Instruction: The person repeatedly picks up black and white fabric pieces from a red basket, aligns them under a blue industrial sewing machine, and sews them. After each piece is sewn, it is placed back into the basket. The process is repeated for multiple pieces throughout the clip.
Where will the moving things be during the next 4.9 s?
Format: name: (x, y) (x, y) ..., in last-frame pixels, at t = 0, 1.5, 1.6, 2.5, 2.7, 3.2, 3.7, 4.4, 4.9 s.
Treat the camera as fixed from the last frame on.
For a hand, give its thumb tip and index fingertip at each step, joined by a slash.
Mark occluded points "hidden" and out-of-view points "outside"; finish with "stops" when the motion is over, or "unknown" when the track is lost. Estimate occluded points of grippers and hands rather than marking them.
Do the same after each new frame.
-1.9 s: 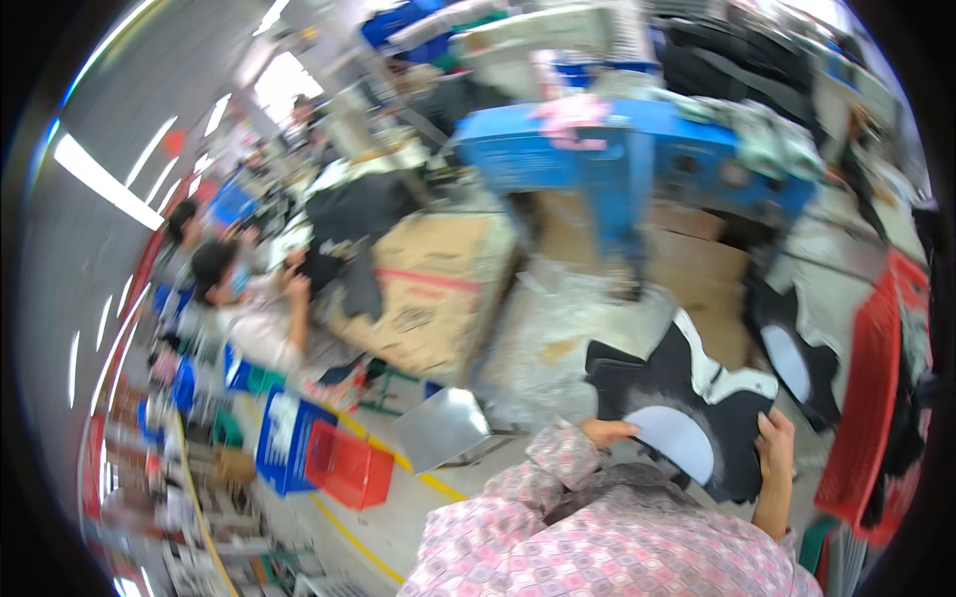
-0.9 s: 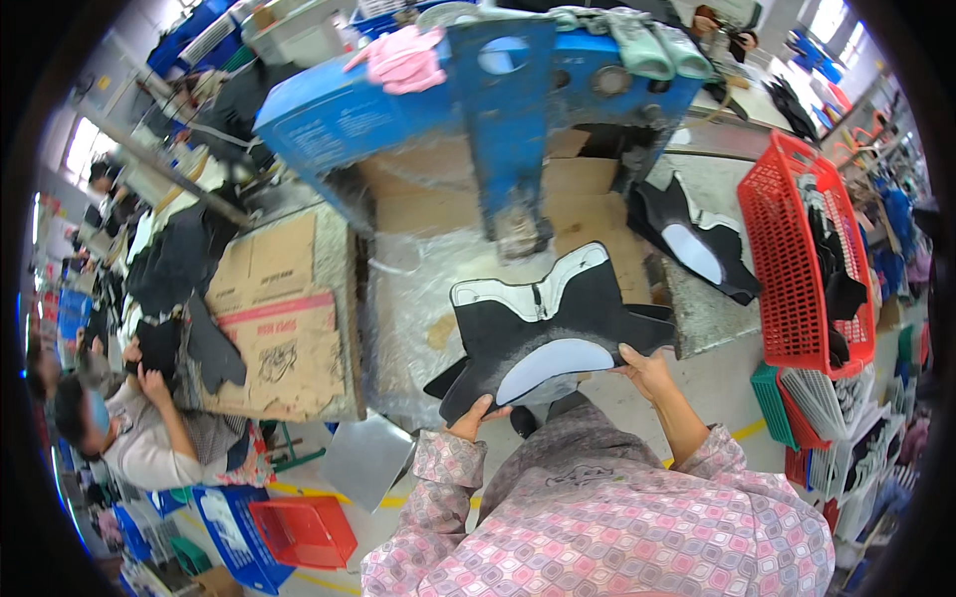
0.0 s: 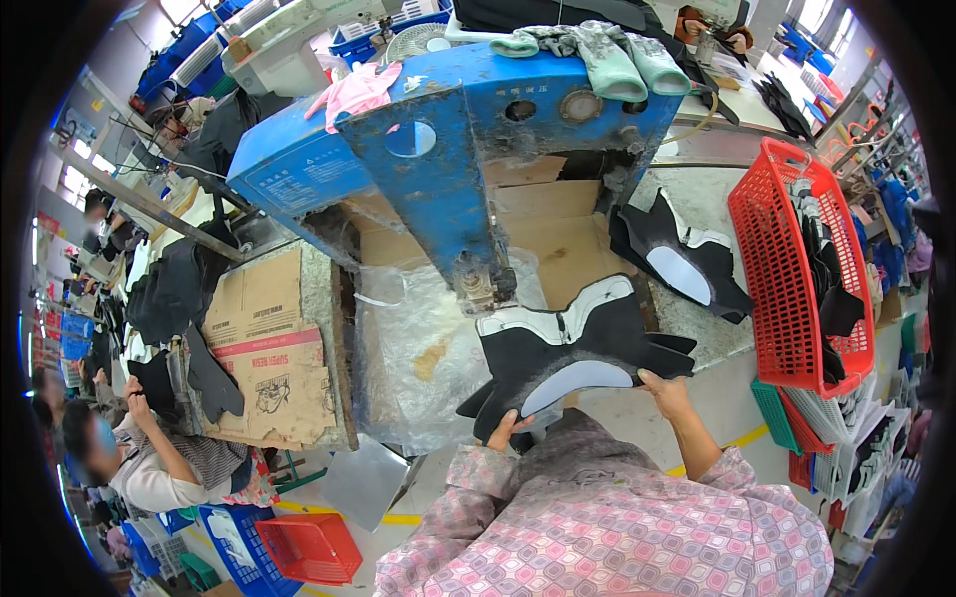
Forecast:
black and white fabric shoe upper: (568, 355) (505, 362) (504, 363) (456, 405) (449, 413) (447, 375) (438, 366) (455, 386) (482, 362)
left hand: (509, 412)/(515, 398) (446, 420)/(439, 412) (439, 419)/(427, 406) (383, 465)/(367, 443) (375, 469)/(360, 448) (380, 437)/(375, 424) (366, 422)/(363, 413) (377, 424)/(375, 408) (408, 416)/(402, 398)
right hand: (640, 370)/(641, 358) (585, 367)/(588, 351) (581, 371)/(585, 353) (543, 415)/(541, 396) (532, 412)/(529, 392) (528, 373)/(530, 370) (516, 380)/(522, 393) (537, 373)/(531, 381) (562, 368)/(554, 369)

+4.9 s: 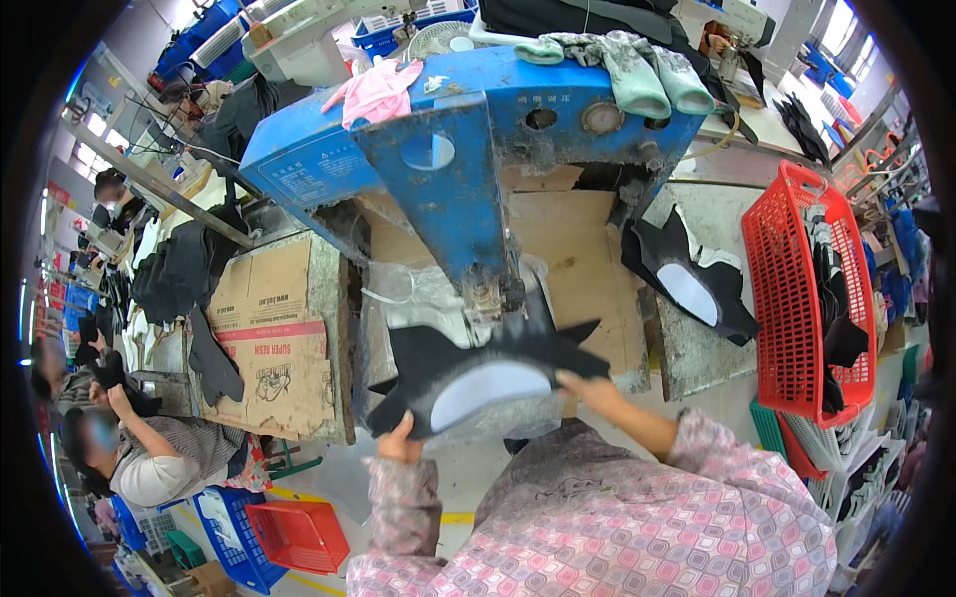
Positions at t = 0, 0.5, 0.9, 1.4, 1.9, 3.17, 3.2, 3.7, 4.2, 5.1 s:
black and white fabric shoe upper: (484, 367) (489, 345) (506, 359) (521, 342) (553, 338) (552, 356) (553, 352) (528, 335) (452, 339) (486, 342)
left hand: (406, 415)/(402, 397) (408, 407)/(414, 395) (424, 395)/(426, 377) (444, 402)/(441, 382) (473, 422)/(471, 407) (482, 404)/(474, 390) (481, 404)/(475, 391) (446, 395)/(442, 385) (391, 407)/(381, 409) (413, 399)/(411, 386)
right hand: (564, 379)/(556, 379) (574, 359)/(566, 375) (587, 352)/(581, 361) (597, 363)/(599, 365) (627, 361)/(622, 378) (625, 364)/(625, 372) (625, 366)/(626, 373) (596, 346)/(595, 343) (535, 349)/(543, 332) (566, 355)/(569, 349)

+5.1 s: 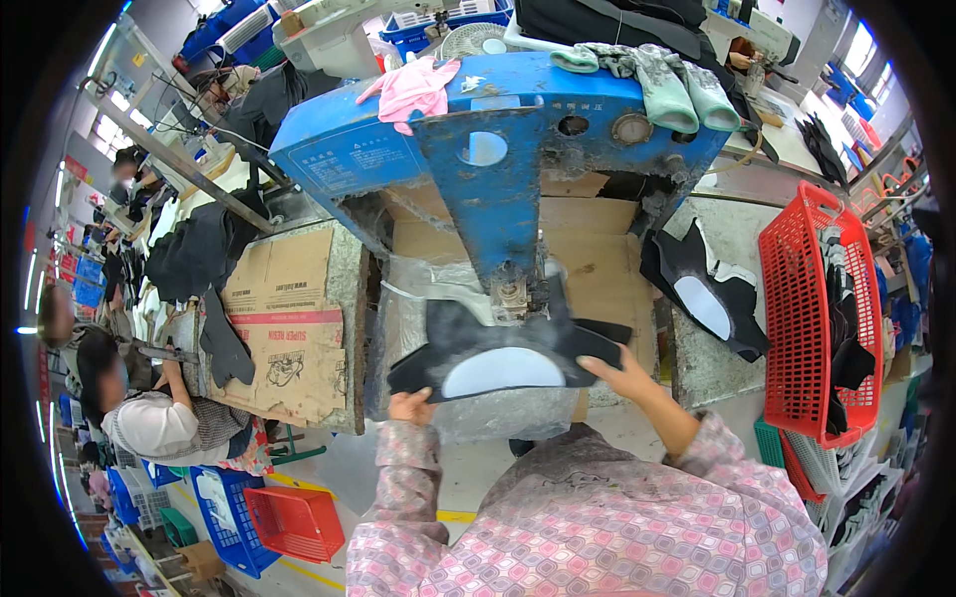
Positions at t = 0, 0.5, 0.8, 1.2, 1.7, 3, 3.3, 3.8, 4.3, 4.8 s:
black and white fabric shoe upper: (503, 342) (564, 340) (601, 377) (598, 376) (602, 361) (554, 338) (547, 313) (483, 299) (473, 324) (527, 322)
left hand: (426, 394)/(426, 381) (493, 353)/(516, 333) (533, 380)/(562, 364) (521, 373)/(554, 355) (534, 362)/(556, 343) (466, 351)/(514, 329) (403, 325)/(452, 311) (341, 332)/(387, 328) (346, 349)/(384, 336) (427, 332)/(461, 348)
right hand: (582, 359)/(584, 353) (638, 400)/(637, 386) (669, 449)/(670, 430) (664, 455)/(663, 440) (654, 446)/(662, 426) (643, 377)/(641, 366) (636, 320)/(643, 307) (568, 291)/(584, 291) (568, 289)/(585, 292) (608, 281)/(609, 273)

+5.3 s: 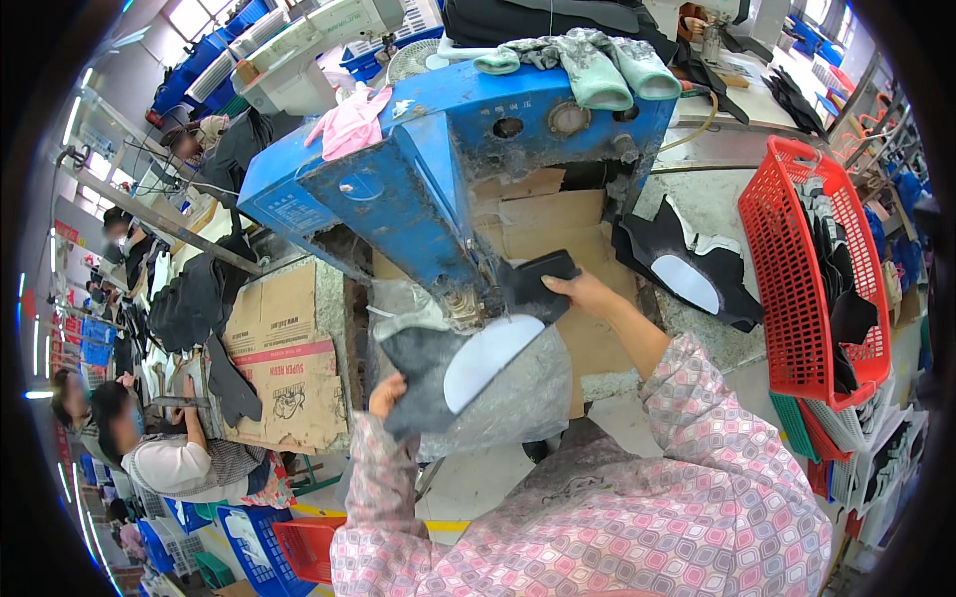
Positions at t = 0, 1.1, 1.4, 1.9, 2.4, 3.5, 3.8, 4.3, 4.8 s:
black and white fabric shoe upper: (471, 346) (456, 415) (436, 434) (432, 408) (445, 411) (453, 383) (452, 398) (484, 385) (613, 367)
left hand: (404, 390)/(416, 373) (426, 488)/(425, 489) (405, 514)/(411, 492) (408, 481)/(416, 460) (417, 496)/(424, 479) (437, 459)/(442, 451) (436, 477)/(442, 462) (450, 451)/(451, 449) (550, 439)/(565, 429)
right hand: (548, 275)/(540, 270) (497, 386)/(486, 379) (480, 398)/(468, 393) (480, 374)/(463, 374) (488, 403)/(474, 396) (509, 381)/(492, 373) (521, 392)/(496, 388) (550, 378)/(518, 381) (709, 408)/(672, 391)

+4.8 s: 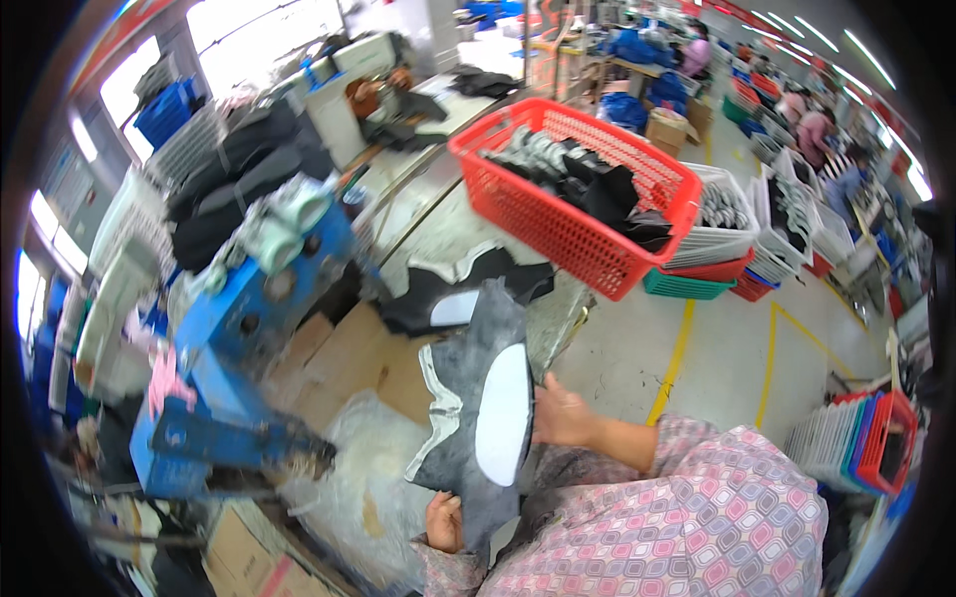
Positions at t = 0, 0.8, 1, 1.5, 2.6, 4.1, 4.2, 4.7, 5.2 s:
black and white fabric shoe upper: (472, 412) (611, 205) (614, 208) (603, 192) hidden hidden hidden hidden hidden
black and white fabric shoe upper: (453, 294) (453, 294) (453, 294) (462, 293) (454, 459) (429, 447) (433, 447) (413, 462) (403, 493)
left hand: (458, 501)/(461, 485) (622, 195)/(615, 202) (624, 183)/(620, 200) (491, 387)/(496, 387) (429, 533)/(409, 521) (427, 523)/(416, 515) (429, 524)/(417, 516) (414, 541)/(401, 534) (378, 571)/(369, 568)
right hand: (551, 374)/(512, 392) (664, 180)/(666, 191) (699, 164)/(688, 161) (510, 273)/(517, 256) (491, 408)/(479, 405) (496, 400)/(490, 388) (493, 402)/(487, 389) (468, 409)/(469, 404) (448, 439)/(448, 435)

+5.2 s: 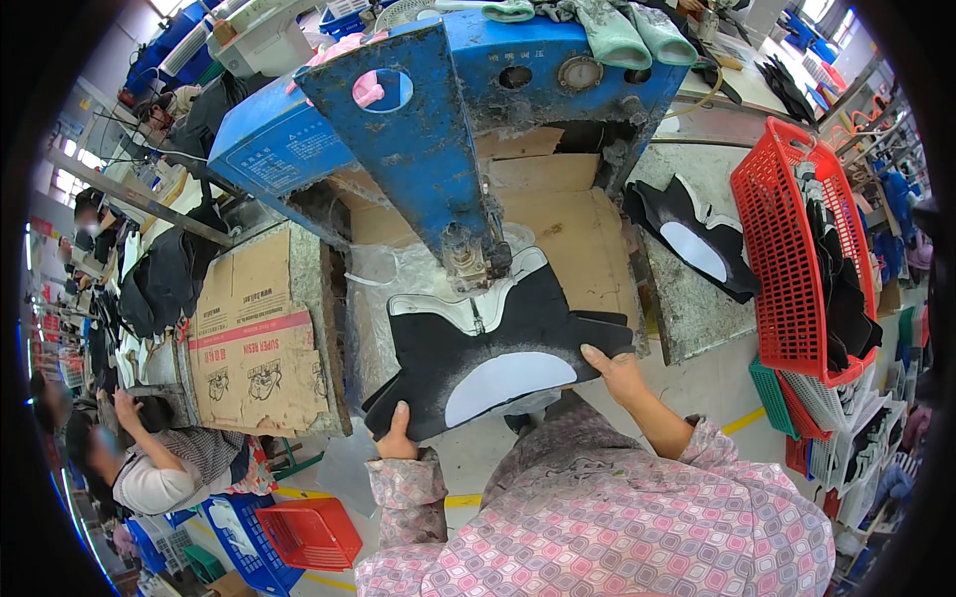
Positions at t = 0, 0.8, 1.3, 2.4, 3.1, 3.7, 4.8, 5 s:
black and white fabric shoe upper: (494, 354) (472, 388) (452, 386) (457, 382) (451, 336) (490, 330) (499, 315) (510, 347)
left hand: (399, 405)/(388, 392) (376, 433)/(370, 416) (362, 445)/(356, 428) (383, 432)/(375, 412) (378, 412)/(373, 399) (409, 411)/(398, 391) (421, 401)/(410, 375) (433, 399)/(421, 373)
right hand: (588, 346)/(585, 340) (567, 372)/(563, 359) (541, 363)/(539, 365) (540, 370)/(539, 350) (542, 335)/(553, 316) (577, 339)/(584, 326) (592, 327)/(595, 316) (591, 329)/(592, 314)

